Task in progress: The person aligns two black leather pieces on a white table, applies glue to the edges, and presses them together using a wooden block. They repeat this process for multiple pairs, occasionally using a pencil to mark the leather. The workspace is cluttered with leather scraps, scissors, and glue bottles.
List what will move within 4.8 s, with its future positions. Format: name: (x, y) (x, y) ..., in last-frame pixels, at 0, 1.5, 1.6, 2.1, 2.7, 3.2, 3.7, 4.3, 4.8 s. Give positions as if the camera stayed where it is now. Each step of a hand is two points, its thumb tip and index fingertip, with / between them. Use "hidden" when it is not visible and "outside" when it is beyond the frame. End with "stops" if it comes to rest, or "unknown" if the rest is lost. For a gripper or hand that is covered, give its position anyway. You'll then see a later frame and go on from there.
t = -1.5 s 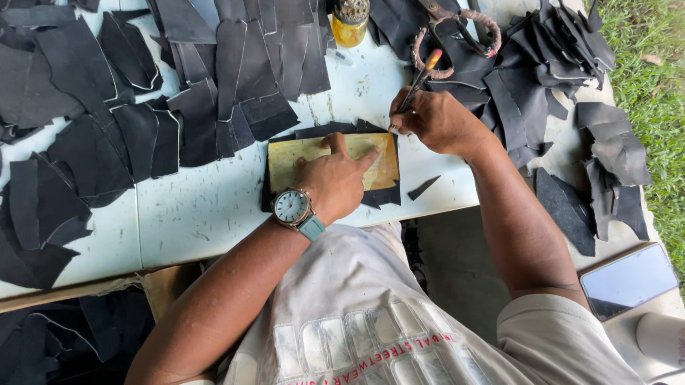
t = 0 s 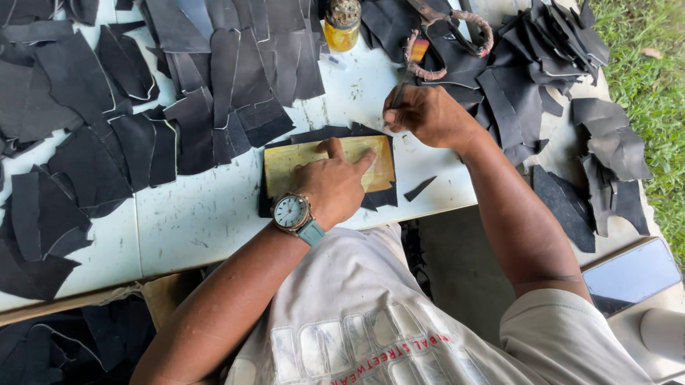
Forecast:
black pencil with pink eraser: (405, 86) (260, 89) (282, 92) (346, 93) (398, 85) (398, 84) (307, 95) (246, 87) (261, 82)
right hand: (388, 117)/(394, 116) (257, 127)/(262, 126) (268, 129)/(273, 126) (335, 125)/(341, 122) (387, 114)/(390, 114) (387, 115)/(389, 114) (322, 121)/(328, 109) (251, 121)/(254, 113) (255, 117)/(260, 114)

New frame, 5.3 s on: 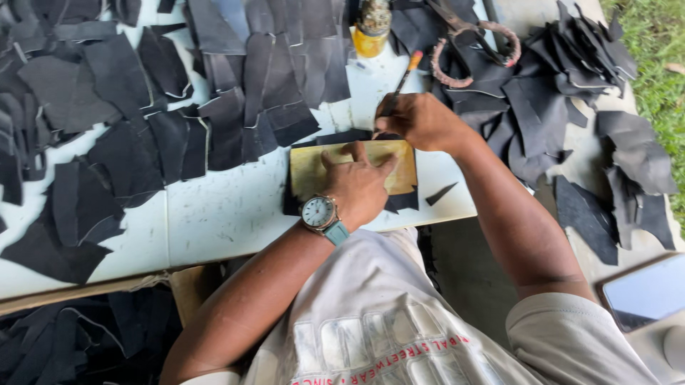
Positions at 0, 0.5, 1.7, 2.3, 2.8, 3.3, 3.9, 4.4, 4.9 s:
black pencil with pink eraser: (395, 94) (431, 97) (452, 148) (459, 165) (447, 173) (442, 168) (446, 163) (441, 169) (442, 172)
left hand: (374, 186)/(391, 155) (392, 188)/(394, 162) (387, 188)/(397, 159) (392, 189)/(401, 158) (392, 190)/(400, 159) (391, 191)/(400, 160) (393, 191)/(399, 158) stops
right hand: (381, 125)/(383, 123) (414, 123)/(417, 124) (425, 167)/(430, 161) (434, 194)/(435, 188) (422, 192)/(427, 193) (422, 196)/(423, 189) (421, 188)/(425, 181) (424, 190)/(424, 184) (425, 192)/(426, 189)

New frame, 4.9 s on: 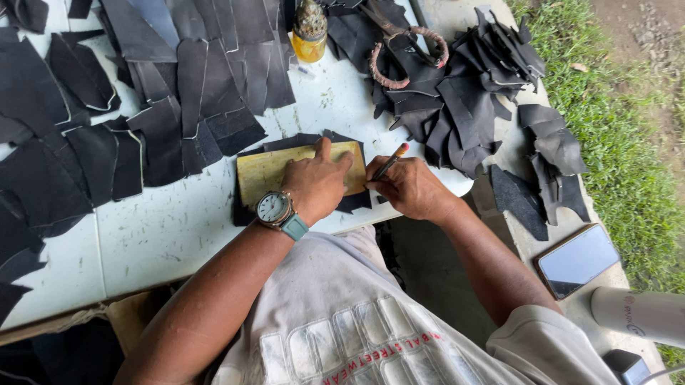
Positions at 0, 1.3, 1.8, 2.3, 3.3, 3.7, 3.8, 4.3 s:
black pencil with pink eraser: (385, 166) (422, 97) (222, 177) (228, 194) (221, 185) (221, 197) stops
left hand: (342, 185)/(348, 154) (320, 181)/(342, 166) (361, 201)/(360, 186) (372, 192)/(369, 166) (355, 184)/(344, 156) (354, 185)/(342, 160) (353, 184)/(342, 166) (350, 192)/(339, 159)
right hand: (372, 187)/(373, 184) (383, 111)/(366, 107) (228, 207)/(224, 197) (238, 218)/(233, 207) (234, 212)/(232, 200) (235, 217)/(232, 206) stops

